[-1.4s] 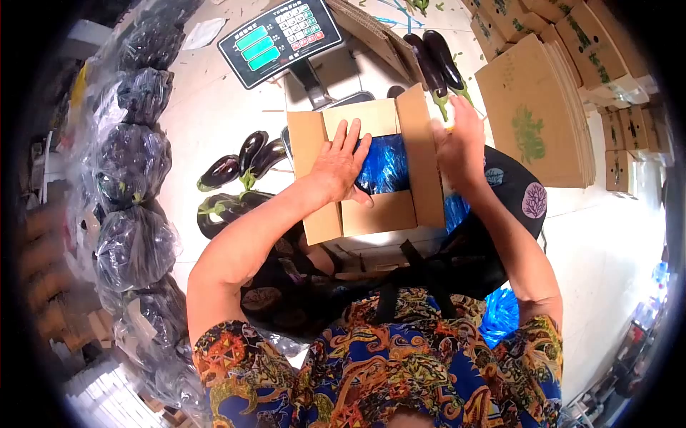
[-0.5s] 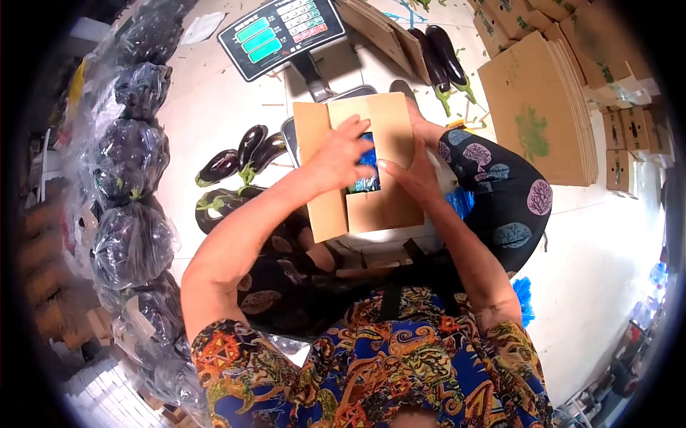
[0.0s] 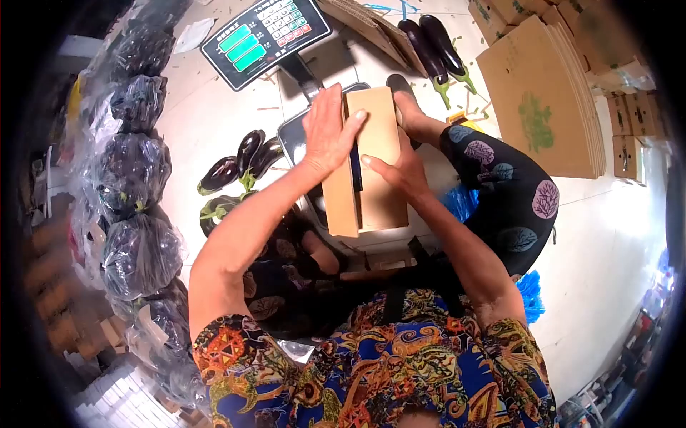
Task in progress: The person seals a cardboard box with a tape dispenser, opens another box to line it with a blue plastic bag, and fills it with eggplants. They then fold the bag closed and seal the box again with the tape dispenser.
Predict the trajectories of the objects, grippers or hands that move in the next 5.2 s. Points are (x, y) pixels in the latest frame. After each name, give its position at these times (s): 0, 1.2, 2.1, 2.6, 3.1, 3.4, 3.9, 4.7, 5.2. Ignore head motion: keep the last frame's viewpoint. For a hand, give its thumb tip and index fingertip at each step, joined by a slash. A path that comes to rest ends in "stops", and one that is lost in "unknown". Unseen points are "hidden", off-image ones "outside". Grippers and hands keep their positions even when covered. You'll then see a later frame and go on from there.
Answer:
filled cardboard box with blue liner: (364, 163) (350, 149) (352, 153) (355, 152) (364, 155) stops
yellow tape dispenser: (457, 119) (479, 141) (469, 90) (396, 91) (396, 95) (389, 103) (347, 125) (373, 132) (373, 133)
left hand: (363, 117)/(334, 85) (333, 92)/(334, 84) (340, 90)/(331, 89) (340, 90)/(331, 87) (296, 84)/(324, 90) (281, 96)/(318, 100) (279, 132)/(292, 135) (284, 158)/(294, 167) (330, 156)/(326, 158)
right hand: (367, 159)/(388, 122) (486, 161)/(506, 148) (471, 91)/(467, 68) (395, 112)/(393, 79) (385, 128)/(379, 80) (376, 139)/(370, 88) (337, 147)/(319, 105) (357, 144)/(338, 111) (364, 148)/(340, 114)

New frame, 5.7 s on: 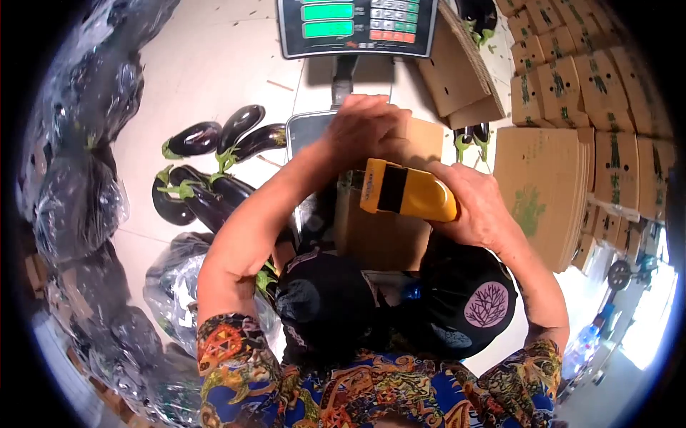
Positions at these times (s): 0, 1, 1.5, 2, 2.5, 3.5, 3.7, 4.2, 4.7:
filled cardboard box with blue liner: (386, 195) (398, 195) (387, 191) (381, 185) (354, 180) (381, 186) (376, 179) (361, 179) (360, 178)
yellow tape dispenser: (408, 192) (449, 195) (441, 201) (424, 193) (350, 167) (447, 197) (420, 186) (381, 181) (440, 209)
left hand: (405, 143)/(410, 114) (401, 139)/(402, 116) (348, 106)/(343, 99) (328, 140)/(352, 153) (315, 149)/(307, 131) (330, 148)/(351, 153) (324, 140)/(340, 145) (339, 121)/(322, 111) (335, 119)/(317, 114)
right hand: (435, 212)/(431, 168) (464, 211)/(469, 181) (448, 215)/(455, 188) (451, 214)/(454, 184) (383, 180)/(380, 155) (456, 214)/(465, 186) (444, 205)/(450, 177) (412, 199)/(417, 173) (443, 222)/(455, 198)

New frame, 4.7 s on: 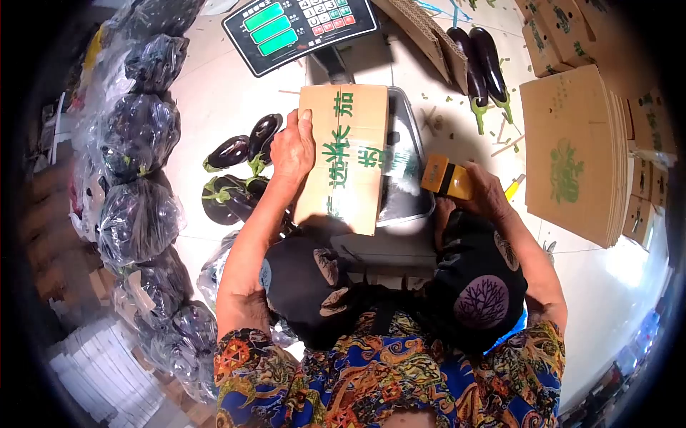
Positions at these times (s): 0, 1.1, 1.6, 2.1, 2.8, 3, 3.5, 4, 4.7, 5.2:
filled cardboard box with blue liner: (342, 159) (412, 163) (417, 168) (341, 157) (384, 155) stops
yellow tape dispenser: (448, 179) (500, 152) (484, 138) (407, 151) (442, 185) (439, 167) (383, 148) (361, 155) (331, 152) (328, 152)
left hand: (307, 113)/(300, 112) (401, 182)/(414, 139) (343, 183)/(356, 198) (268, 158)/(281, 164) (307, 143)/(300, 126) (297, 144)/(281, 119) (317, 134)/(345, 134) (250, 150)/(255, 156) (288, 152)/(293, 156) (322, 151)/(315, 145)
right hand: (456, 193)/(462, 165) (507, 149)/(500, 138) (488, 144)/(473, 119) (411, 149)/(399, 125) (446, 193)/(434, 163) (444, 196)/(447, 147) (390, 183)/(400, 129) (375, 190)/(386, 136) (347, 172)/(349, 133) (341, 174)/(345, 138)

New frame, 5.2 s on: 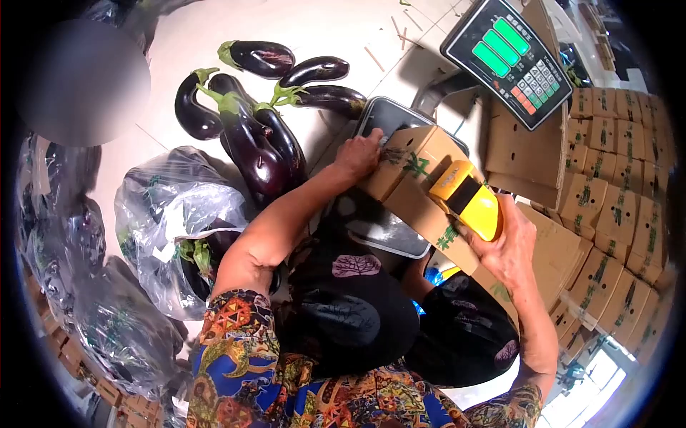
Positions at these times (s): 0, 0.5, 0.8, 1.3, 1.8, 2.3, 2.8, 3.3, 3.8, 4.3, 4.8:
filled cardboard box with blue liner: (422, 190) (424, 192) (431, 201) (444, 202) (440, 199) (439, 198) (428, 192) (428, 198) (406, 184) (436, 185) (442, 303)
yellow tape dispenser: (467, 200) (471, 205) (470, 199) (506, 257) (470, 244) (454, 256) (467, 242) (471, 261) (469, 243) stops
left hand: (380, 146)/(376, 134) (429, 123)/(427, 112) (457, 143)/(454, 115) (456, 139)/(439, 114) (449, 125)/(435, 106) (455, 127)/(438, 110) (443, 122)/(431, 102) (448, 132)/(438, 119) (432, 121)/(432, 133) (515, 171)/(492, 183) (505, 336)/(512, 316)
right hand: (464, 227)/(492, 205) (473, 231)/(495, 206) (478, 229)/(500, 203) (504, 276)/(519, 258) (465, 258)/(485, 244) (448, 268)/(467, 256) (453, 230)/(457, 222) (475, 257)/(472, 253) (464, 217)/(446, 204) (475, 229)/(460, 216) (462, 341)/(472, 333)

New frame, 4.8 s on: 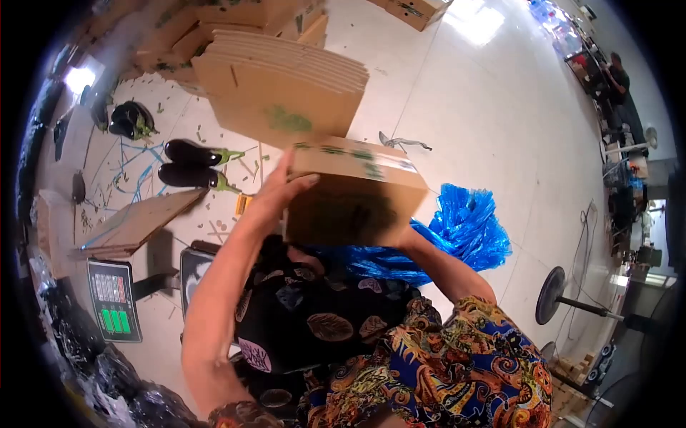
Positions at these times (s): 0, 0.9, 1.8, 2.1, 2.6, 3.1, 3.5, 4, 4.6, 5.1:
filled cardboard box with blue liner: (352, 193) (411, 156) stops
empty cardboard box with green print: (279, 105) (279, 105) (255, 122) (198, 126) (197, 346) (211, 323) (200, 325) (202, 324) (211, 325) (208, 335)
left hand: (314, 177)/(300, 148) (259, 225)/(259, 216) (222, 324)/(219, 309) (180, 349)/(180, 330) (131, 415)/(126, 383) (154, 372)/(147, 359) (179, 381)/(156, 372) (176, 390)/(181, 377) (162, 369)/(168, 356) (165, 370)/(159, 353)
right hand: (357, 217)/(352, 189) (386, 120)/(389, 112) (262, 124)/(266, 111) (219, 169)/(216, 146) (212, 389)/(204, 385) (197, 343)/(211, 330) (162, 313)/(155, 305) (195, 344)/(183, 359) (192, 357)/(159, 330) (212, 362)/(179, 350)

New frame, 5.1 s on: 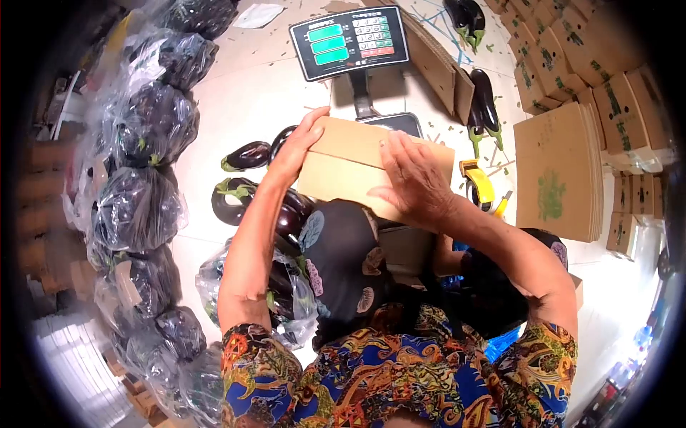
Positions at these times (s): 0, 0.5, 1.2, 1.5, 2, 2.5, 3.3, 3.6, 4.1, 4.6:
yellow tape dispenser: (477, 184) (477, 184) (477, 181) (512, 177) (499, 117) (395, 132) (364, 152) (380, 145) (389, 156) (388, 158)
empty cardboard box with green print: (373, 171) (377, 174) (379, 172) (382, 172) (398, 175) (394, 178) stops
left hand: (323, 123)/(331, 110) (332, 120)/(328, 121) (330, 115)/(326, 120) (331, 116)/(327, 120) (349, 120)/(346, 123) (334, 109)/(357, 106) (318, 137)/(327, 154) (270, 134)/(272, 146) (292, 149)/(293, 165) (341, 169)/(340, 169)
right hand: (377, 192)/(385, 147) (374, 198)/(377, 153) (470, 191)/(487, 186) (519, 185)/(518, 179) (510, 140)/(508, 103) (406, 162)/(413, 120) (381, 185)/(386, 134) (397, 183)/(413, 137) (407, 186)/(415, 145) (402, 185)/(415, 150)

